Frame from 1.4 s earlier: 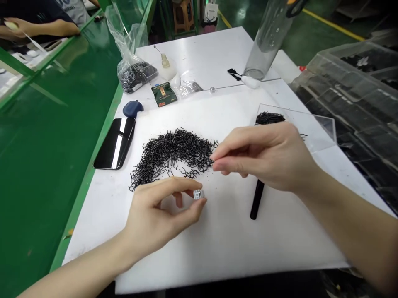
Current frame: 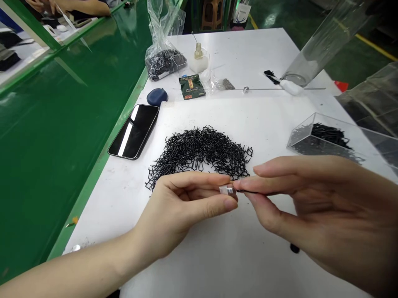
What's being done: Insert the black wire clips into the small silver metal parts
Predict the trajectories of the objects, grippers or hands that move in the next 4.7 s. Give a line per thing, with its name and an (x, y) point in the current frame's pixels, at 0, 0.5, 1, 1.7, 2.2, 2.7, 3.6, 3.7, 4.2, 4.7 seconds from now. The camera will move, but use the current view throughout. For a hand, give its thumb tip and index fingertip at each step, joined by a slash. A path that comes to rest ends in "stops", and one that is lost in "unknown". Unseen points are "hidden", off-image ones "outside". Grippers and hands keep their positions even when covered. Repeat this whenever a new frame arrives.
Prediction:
small silver metal block: (228, 191) (227, 191) (227, 195) (228, 201) (228, 203) (229, 199) (234, 214) (234, 215) (236, 221) (236, 221)
black wire clip: (244, 191) (242, 192) (244, 197) (248, 201) (247, 206) (251, 199) (260, 172) (259, 173) (257, 175) (257, 178)
left hand: (240, 204)/(229, 181) (242, 204)/(232, 181) (245, 214)/(229, 189) (247, 218)/(232, 194) (252, 235)/(232, 199) (250, 230)/(230, 197) (245, 233)/(248, 241) (243, 228)/(246, 234) (238, 230)/(264, 183) (225, 223)/(271, 190)
right hand: (246, 192)/(254, 179) (251, 196)/(251, 185) (254, 193)/(251, 193) (252, 201)/(260, 203) (226, 224)/(245, 193) (247, 199)/(264, 199) (256, 175)/(281, 155) (256, 177)/(281, 157) (252, 176)/(270, 153) (251, 182)/(267, 171)

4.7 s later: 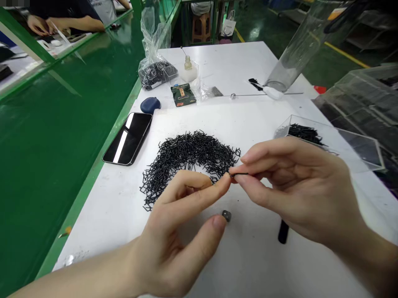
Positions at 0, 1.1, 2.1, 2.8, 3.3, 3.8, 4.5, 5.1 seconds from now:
black wire clip: (239, 174) (218, 195) hidden hidden hidden hidden hidden hidden
black tweezers: (284, 228) (284, 228) (284, 228) (291, 187) (296, 160) (278, 166) stops
left hand: (214, 217)/(247, 181) (226, 202)/(228, 192) (223, 212)/(228, 212) (220, 215)/(231, 215) stops
right hand: (236, 178)/(245, 166) (215, 200)/(225, 189) (322, 139)/(321, 139) unknown

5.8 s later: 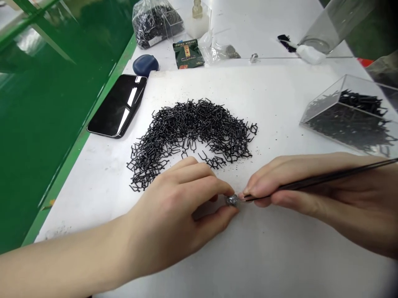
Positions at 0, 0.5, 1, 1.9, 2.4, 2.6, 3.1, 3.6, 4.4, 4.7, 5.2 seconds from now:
black tweezers: (323, 179) (316, 186) (310, 183) (317, 166) (328, 146) (329, 145) (322, 149) (319, 150) (324, 149) (320, 152) (319, 151)
left hand: (231, 202)/(235, 202) (230, 200)/(233, 201) (230, 201)/(232, 203) (230, 200)/(234, 200) (227, 198)/(233, 201) (228, 200)/(234, 200) (227, 199)/(234, 201) (229, 201)/(235, 202) (227, 201)/(233, 203) (227, 200)/(233, 202) (248, 203)/(248, 191)
right hand: (261, 201)/(254, 199) (260, 206)/(249, 198) (262, 204)/(253, 199) (266, 182)/(261, 178) (263, 160)/(259, 159) (263, 161)/(259, 161) (262, 163)/(257, 161) (263, 164)/(261, 161) (261, 165)/(257, 162) stops

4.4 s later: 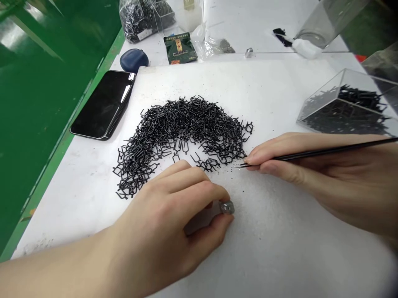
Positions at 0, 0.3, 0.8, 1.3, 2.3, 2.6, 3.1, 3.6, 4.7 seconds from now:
black tweezers: (323, 151) (319, 154) (318, 153) (315, 155) (314, 156) (315, 156) (313, 157) (316, 154) (311, 156)
left hand: (221, 207)/(228, 208) (221, 206)/(228, 208) (243, 209)/(242, 196) (220, 206)/(226, 209) stops

